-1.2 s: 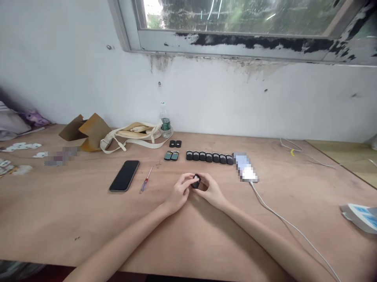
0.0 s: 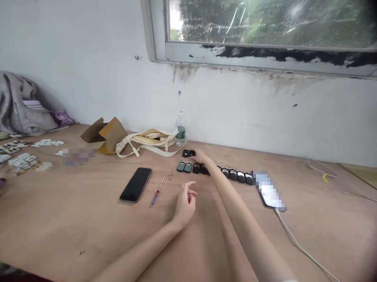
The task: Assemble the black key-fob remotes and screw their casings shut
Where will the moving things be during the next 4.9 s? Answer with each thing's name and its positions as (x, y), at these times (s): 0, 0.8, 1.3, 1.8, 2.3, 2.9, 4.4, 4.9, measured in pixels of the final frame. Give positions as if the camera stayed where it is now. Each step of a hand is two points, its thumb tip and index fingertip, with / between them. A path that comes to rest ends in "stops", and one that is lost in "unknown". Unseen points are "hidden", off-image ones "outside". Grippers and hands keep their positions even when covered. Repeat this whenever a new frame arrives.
black key-fob cover: (192, 153) (190, 166) (191, 165) (207, 195) (211, 207) (211, 208) (216, 209) (208, 195)
key-fob half with green circuit board: (188, 168) (188, 168) (190, 167) (207, 198) (211, 208) (211, 209) (216, 212) (208, 198)
left hand: (191, 198)/(194, 184) (190, 197)/(193, 184) (189, 193)/(190, 182) (207, 201)/(208, 193) (206, 208)/(209, 205) (204, 207)/(208, 206) (207, 212)/(210, 212) (187, 189)/(195, 186)
right hand: (189, 157)/(188, 151) (186, 170)/(186, 164) (188, 170)/(189, 163) (205, 205)/(210, 186) (215, 211)/(216, 207) (215, 211)/(218, 211) (224, 207)/(213, 196) (205, 199)/(207, 181)

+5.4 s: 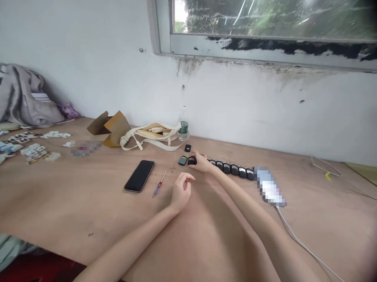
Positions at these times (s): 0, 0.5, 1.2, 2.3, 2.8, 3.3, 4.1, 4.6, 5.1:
black key-fob cover: (188, 148) (190, 146) (185, 159) (211, 194) (214, 199) (213, 199) (213, 200) (214, 196) (222, 206)
key-fob half with green circuit board: (183, 160) (183, 160) (183, 162) (210, 196) (213, 202) (212, 201) (212, 201) (213, 198) hidden
left hand: (186, 183)/(194, 181) (188, 184)/(196, 184) (186, 184)/(194, 183) (208, 197)/(210, 188) (211, 203)/(214, 199) (209, 202)/(213, 197) (209, 201)/(214, 199) (211, 201)/(210, 198) (201, 191)/(202, 192)
right hand: (188, 165)/(189, 153) (187, 149)/(186, 142) (181, 164)/(182, 158) (216, 197)/(216, 189) (219, 203)/(218, 198) (218, 204)/(216, 197) (219, 203)/(215, 200) (220, 202)/(216, 196) (224, 195)/(217, 194)

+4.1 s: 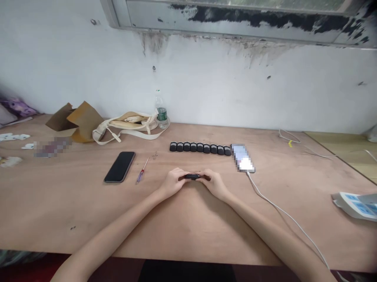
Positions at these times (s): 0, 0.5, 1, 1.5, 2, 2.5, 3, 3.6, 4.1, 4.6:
black key-fob cover: (193, 176) (193, 173) (200, 180) stops
small screwdriver with purple and red handle: (142, 172) (142, 172) (142, 172) (144, 166) (144, 169) (147, 167) (147, 167) (155, 170) (184, 176) (181, 171)
left hand: (189, 178)/(194, 175) (191, 177)/(190, 176) (182, 171)/(184, 172) (143, 167)/(137, 168) (145, 170)/(142, 172) (146, 169)/(143, 170) (146, 168)/(143, 170) (156, 171)/(155, 173) (184, 177)/(185, 179) (179, 173)/(179, 174)
right hand: (198, 178)/(194, 177) (198, 177)/(196, 173) (202, 170)/(197, 172) (209, 173)/(203, 175) (209, 174)/(204, 177) (208, 174)/(204, 177) (208, 174)/(203, 177) (201, 181)/(200, 173) (199, 184)/(200, 169) (199, 185)/(203, 167)

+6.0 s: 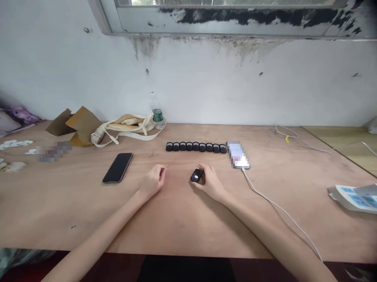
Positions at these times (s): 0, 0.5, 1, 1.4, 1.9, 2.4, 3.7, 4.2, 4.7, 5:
small screwdriver with purple and red handle: (163, 168) (182, 172) (179, 170) (179, 168) (180, 173) (182, 173) (184, 174) (183, 175) (176, 169) (176, 169)
left hand: (165, 170)/(164, 171) (181, 173)/(183, 175) (178, 172)/(179, 174) (176, 172)/(181, 169) (178, 173)/(181, 175) (181, 174)/(183, 175) (182, 175)/(183, 177) (182, 175)/(183, 177) (175, 169)/(176, 173) (174, 169)/(176, 172)
right hand: (194, 182)/(197, 165) (198, 185)/(197, 167) (198, 184)/(197, 166) (198, 182)/(197, 168) (198, 179)/(198, 167) (197, 179)/(197, 167) (198, 179)/(192, 173) stops

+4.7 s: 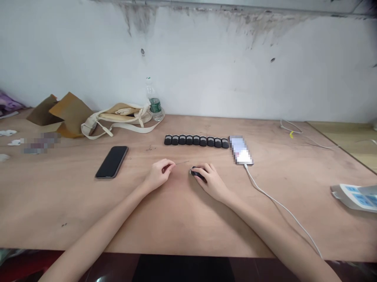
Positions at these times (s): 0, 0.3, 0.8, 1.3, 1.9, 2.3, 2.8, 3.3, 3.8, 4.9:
black key-fob cover: (199, 174) (197, 173) (197, 173) (196, 173) (197, 174) (197, 174) (195, 181) stops
small screwdriver with purple and red handle: (175, 164) (175, 164) (175, 165) (175, 165) (173, 157) (170, 158) (180, 163) (182, 164) (181, 164) (187, 169)
left hand: (173, 165)/(175, 168) (173, 165)/(174, 168) (173, 166)/(175, 168) (174, 166)/(175, 169) (172, 162)/(176, 157) (175, 159)/(171, 154) (183, 162)/(179, 149) (185, 164)/(182, 152) (185, 163)/(181, 152) (192, 170)/(192, 160)
right hand: (198, 175)/(191, 171) (197, 175)/(190, 172) (197, 175)/(191, 170) (197, 176)/(190, 172) (197, 176)/(191, 170) (197, 179)/(193, 171) (195, 184)/(192, 175) stops

